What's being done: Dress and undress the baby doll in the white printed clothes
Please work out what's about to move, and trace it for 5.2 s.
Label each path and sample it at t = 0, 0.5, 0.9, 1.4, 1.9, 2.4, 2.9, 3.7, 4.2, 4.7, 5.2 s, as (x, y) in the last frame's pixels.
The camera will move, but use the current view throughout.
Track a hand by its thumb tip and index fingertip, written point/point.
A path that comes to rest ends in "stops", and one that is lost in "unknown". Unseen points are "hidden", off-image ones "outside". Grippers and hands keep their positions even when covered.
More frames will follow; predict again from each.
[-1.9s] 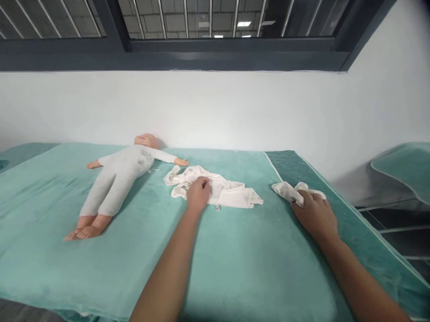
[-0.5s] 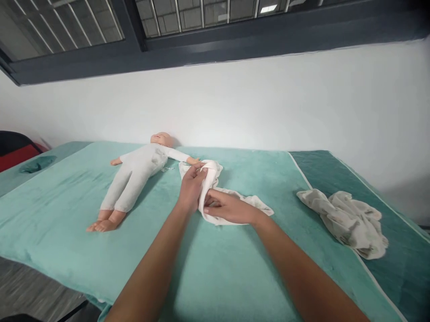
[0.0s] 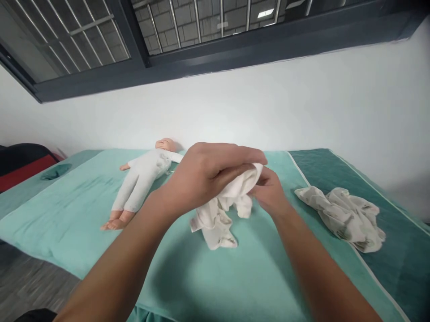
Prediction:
white printed baby shirt: (223, 204) (239, 219) (234, 189) (200, 172) (220, 197) (223, 204) (228, 199) (232, 238) (239, 214) (237, 215) (240, 211)
left hand: (244, 160)/(256, 165) (236, 179)/(233, 177) (193, 159)/(199, 156) (165, 97)/(172, 92) (255, 204)/(258, 200) (215, 180)/(218, 179) (184, 170)/(194, 165) (186, 186)/(185, 179) (224, 199)/(223, 190) (227, 191)/(222, 181) (229, 183)/(221, 172)
right hand: (238, 182)/(237, 171) (269, 173)/(255, 167) (292, 161)/(281, 156) (227, 185)/(227, 183) (181, 270)/(182, 266) (228, 182)/(227, 169) (280, 168)/(266, 155) (270, 185)/(272, 192) (278, 185)/(281, 181) (286, 191)/(288, 191) (291, 185)/(296, 190)

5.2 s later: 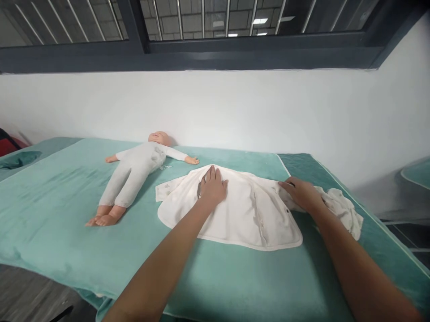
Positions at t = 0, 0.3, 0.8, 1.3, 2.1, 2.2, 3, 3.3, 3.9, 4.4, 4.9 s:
white printed baby shirt: (234, 207) (235, 199) (236, 196) (239, 196) (227, 193) (226, 193) (227, 193) (227, 193) (228, 193) stops
left hand: (225, 181)/(218, 170) (230, 176)/(222, 166) (231, 173)/(224, 165) (231, 173)/(224, 166) (255, 178)/(256, 175) (254, 178)/(255, 176) (252, 177)/(252, 173) (253, 177)/(251, 174) (251, 178)/(252, 173) (272, 197)/(266, 197) (271, 201)/(273, 194)
right hand: (280, 184)/(284, 189) (284, 171)/(286, 174) (282, 167)/(285, 169) (262, 180)/(269, 185) (290, 176)/(299, 176) (289, 177)/(293, 179) (301, 173)/(302, 169) (298, 177)/(297, 172) (266, 176)/(265, 173) (260, 174)/(264, 177) (255, 176)/(257, 176)

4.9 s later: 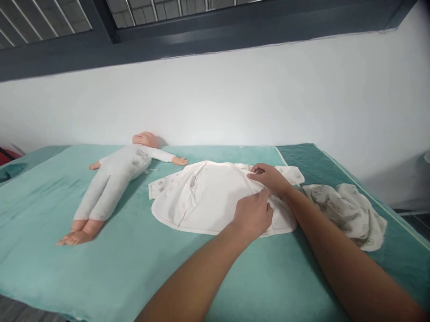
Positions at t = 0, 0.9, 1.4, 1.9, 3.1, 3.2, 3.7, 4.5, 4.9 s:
white printed baby shirt: (222, 195) (220, 194) (221, 194) (221, 194) (223, 195) (222, 194) (224, 193) (213, 202) (216, 202)
left hand: (266, 205)/(269, 196) (300, 241)/(291, 240) (277, 217)/(270, 221) (282, 222)/(273, 224) (290, 231)/(280, 237) (293, 230)/(283, 236) (224, 199)/(225, 203) (183, 226)/(186, 229) (182, 217)/(182, 214)
right hand: (249, 175)/(252, 174) (243, 177)/(242, 167) (267, 172)/(271, 173) (267, 188)/(272, 182) (279, 182)/(279, 176) (269, 177)/(268, 168) (243, 196)/(242, 180) (203, 180)/(203, 173) (194, 171)/(204, 164)

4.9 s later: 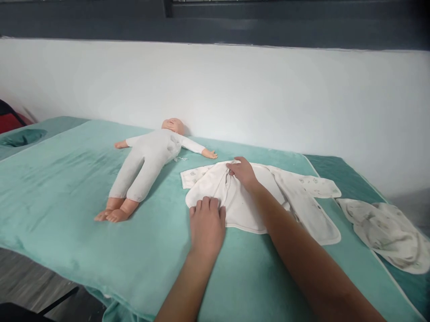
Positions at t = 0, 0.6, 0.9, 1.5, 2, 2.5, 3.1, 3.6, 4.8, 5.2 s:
white printed baby shirt: (252, 199) (249, 197) (250, 195) (250, 195) (253, 196) (253, 195) (252, 194) (247, 191) (249, 195) (250, 194)
left hand: (221, 208)/(219, 205) (226, 213)/(226, 216) (202, 189)/(199, 183) (180, 184)/(186, 174) (205, 182)/(203, 181) (198, 181)/(199, 178) (239, 219)/(233, 224) (238, 219)/(229, 228) (233, 211)/(230, 220) (232, 212)/(232, 218)
right hand: (228, 164)/(234, 159) (234, 162)/(234, 160) (222, 172)/(221, 176) (230, 172)/(225, 169) (231, 171)/(230, 170) (234, 173)/(231, 168) (236, 181)/(241, 172) (285, 225)/(284, 227) (230, 197)/(235, 181) (225, 211)/(223, 191)

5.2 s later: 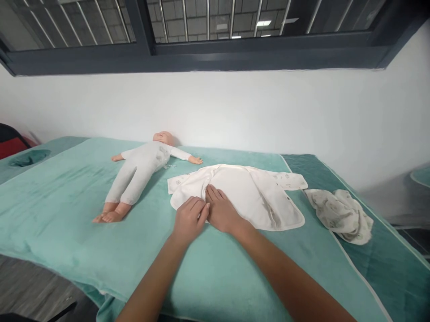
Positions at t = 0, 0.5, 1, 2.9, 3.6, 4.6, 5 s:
white printed baby shirt: (239, 195) (243, 195) (242, 197) (260, 208) (260, 208) (221, 202) (222, 202)
baby doll: (144, 161) (144, 161) (144, 161) (133, 162) (196, 158) (238, 184) (239, 184)
left hand: (207, 206)/(207, 211) (204, 203)/(204, 210) (191, 188)/(192, 185) (129, 163)/(135, 168) (200, 161)/(205, 160) (215, 186)/(220, 186) (203, 177)/(201, 175)
right hand: (205, 207)/(204, 191) (214, 182)/(217, 173) (211, 184)/(210, 175) (162, 147)/(174, 146) unknown

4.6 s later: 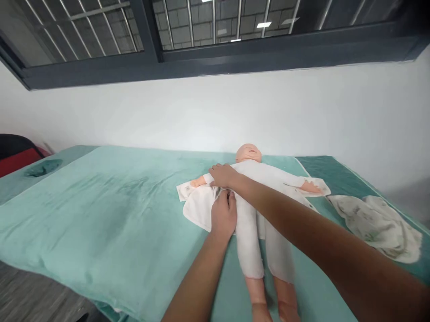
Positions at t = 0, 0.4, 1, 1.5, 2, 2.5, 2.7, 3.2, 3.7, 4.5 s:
white printed baby shirt: (232, 207) (232, 207) (231, 211) (232, 212) (233, 212) (226, 207) (220, 201) (213, 195) (223, 200) (216, 194)
baby doll: (257, 192) (261, 193) (265, 193) (267, 192) (267, 192) (266, 191) (260, 191) (256, 193) stops
left hand: (232, 194)/(236, 194) (216, 184)/(213, 182) (201, 181)/(204, 180) (219, 180)/(219, 184) (218, 184)/(216, 186) (232, 177)/(229, 183) (232, 162)/(230, 171) (246, 158)/(240, 166) (248, 171)/(249, 178) (180, 190)/(182, 176)
right hand: (211, 184)/(212, 177) (215, 174)/(219, 169) (214, 183)/(222, 181) (220, 181)/(222, 179) (273, 162)/(272, 161) (281, 170)/(280, 165) (276, 172)/(275, 164) (268, 178)/(266, 167) stops

